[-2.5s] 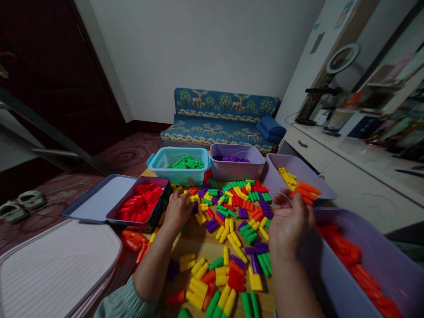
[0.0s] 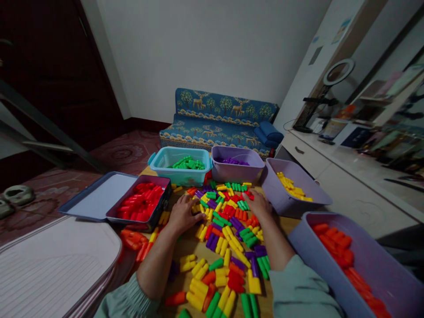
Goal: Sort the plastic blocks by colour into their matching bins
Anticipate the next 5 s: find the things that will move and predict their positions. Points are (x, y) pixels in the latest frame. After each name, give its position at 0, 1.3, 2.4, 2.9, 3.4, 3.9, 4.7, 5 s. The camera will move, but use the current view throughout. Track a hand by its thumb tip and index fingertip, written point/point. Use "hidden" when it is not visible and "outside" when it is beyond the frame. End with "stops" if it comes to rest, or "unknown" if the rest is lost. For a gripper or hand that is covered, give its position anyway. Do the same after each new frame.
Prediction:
red plastic blocks: hidden (221, 218) (218, 204) (217, 206) (213, 205) (210, 206) (217, 207) (217, 203)
left hand: (204, 215)/(199, 200) (210, 215)/(220, 210) (218, 205)/(219, 202) (219, 208)/(216, 208) (215, 202)/(215, 205) (208, 194)/(213, 196) (220, 210)/(219, 196) (216, 205)/(219, 192)
right hand: (245, 193)/(248, 192) (221, 227)/(219, 216) (221, 212)/(218, 196) (217, 212)/(218, 203) (213, 214)/(218, 196) (239, 198)/(240, 190) (221, 211)/(222, 205) (221, 208)/(222, 198)

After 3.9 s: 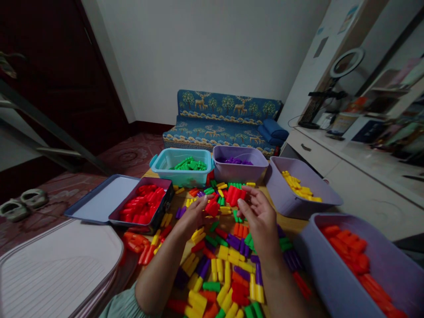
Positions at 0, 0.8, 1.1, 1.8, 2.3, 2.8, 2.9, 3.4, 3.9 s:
red plastic blocks: (212, 208) (219, 208) (218, 204) (218, 208) (216, 206) (152, 183) (143, 185) hidden hidden
left hand: (209, 196)/(215, 197) (221, 212)/(220, 197) (217, 207)/(220, 193) (222, 215)/(220, 207) (220, 212)/(215, 205) (152, 184)/(155, 183) (142, 187)/(146, 183) (203, 202)/(204, 199) (212, 221)/(222, 212)
right hand: (240, 200)/(242, 191) (223, 213)/(224, 206) (222, 210)/(224, 199) (224, 208)/(223, 201) (222, 208)/(221, 201) (223, 206)/(221, 202) (223, 206)/(222, 203) (240, 203)/(239, 200) (251, 234)/(243, 223)

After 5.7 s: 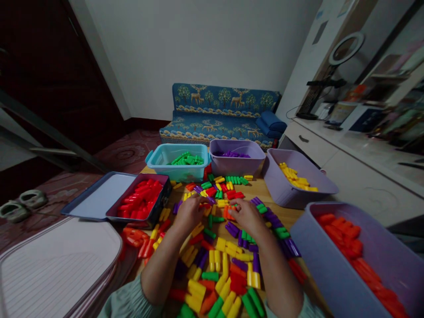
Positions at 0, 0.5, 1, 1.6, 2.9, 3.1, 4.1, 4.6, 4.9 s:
orange plastic block: (229, 213) (226, 213) (223, 215) (223, 217) (221, 202) (225, 198) (344, 208) (348, 212) hidden
left hand: (203, 208)/(209, 204) (195, 206)/(197, 203) (205, 215)/(216, 206) (209, 208)/(210, 209) (208, 192)/(207, 206) stops
right hand: (232, 211)/(230, 205) (229, 211)/(226, 207) (226, 213)/(224, 210) (226, 220)/(222, 215) (221, 208)/(220, 202) (224, 203)/(225, 198) (340, 210)/(330, 191) (343, 209)/(335, 198) (344, 210)/(335, 200)

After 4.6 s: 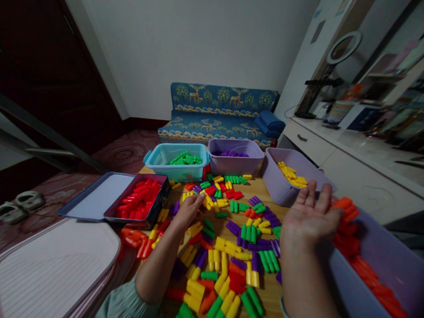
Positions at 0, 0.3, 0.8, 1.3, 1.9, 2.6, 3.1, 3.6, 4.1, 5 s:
yellow plastic blocks: (207, 202) (207, 202) (207, 202) (207, 202) (208, 203) (210, 204) (216, 203) (226, 202) (257, 185) hidden
left hand: (207, 192)/(206, 205) (207, 192)/(206, 206) (207, 192)/(205, 205) (205, 192)/(204, 206) (207, 193)/(205, 207) (209, 196)/(207, 208) (214, 200)/(214, 192) (213, 201)/(213, 197) (210, 213)/(213, 200) (209, 213)/(213, 200)
right hand: (341, 208)/(333, 197) (342, 208)/(333, 198) (340, 207)/(330, 197) (234, 197)/(229, 188) (230, 214)/(217, 203) (221, 205)/(219, 198) (214, 207)/(213, 195) (223, 208)/(223, 199) (256, 184)/(252, 186) (282, 171)/(277, 172)

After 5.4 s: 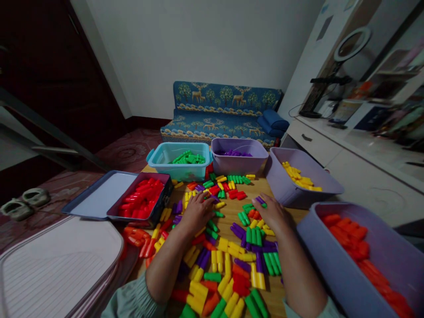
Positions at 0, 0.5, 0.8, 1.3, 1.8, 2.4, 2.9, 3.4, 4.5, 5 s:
yellow plastic block: hidden hidden hidden hidden hidden (229, 200) (218, 201) (220, 202) hidden hidden
left hand: (212, 213)/(216, 200) (212, 208)/(214, 202) (212, 208)/(214, 202) (212, 208)/(214, 202) (212, 209)/(214, 202) (208, 203)/(211, 202) (222, 206)/(221, 201) (220, 205)/(219, 202) (206, 202)/(207, 196) (206, 204)/(206, 194)
right hand: (254, 200)/(258, 195) (240, 192)/(239, 192) (247, 182)/(247, 177) (226, 179)/(228, 180) (214, 187)/(215, 183) (232, 196)/(230, 196) (221, 200)/(220, 196) (219, 205)/(219, 199) (291, 182)/(298, 181) (230, 206)/(228, 196)

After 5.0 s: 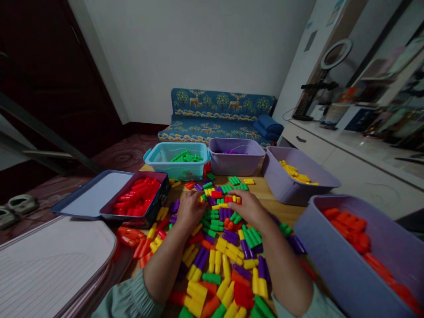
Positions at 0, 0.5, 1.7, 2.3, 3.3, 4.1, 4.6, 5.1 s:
yellow plastic blocks: hidden hidden hidden (225, 195) (233, 189) (216, 190) (249, 176) hidden
left hand: (205, 203)/(205, 193) (207, 203)/(206, 195) (197, 191)/(199, 189) (209, 198)/(209, 187) (203, 209)/(206, 202) (215, 191)/(213, 184) (239, 170)/(244, 166) (265, 159)/(267, 157)
right hand: (229, 202)/(227, 193) (231, 205)/(227, 203) (200, 239)/(195, 236) (218, 194)/(222, 193) (230, 187)/(231, 187) (216, 195)/(219, 190) (245, 178)/(248, 176) (276, 165)/(272, 163)

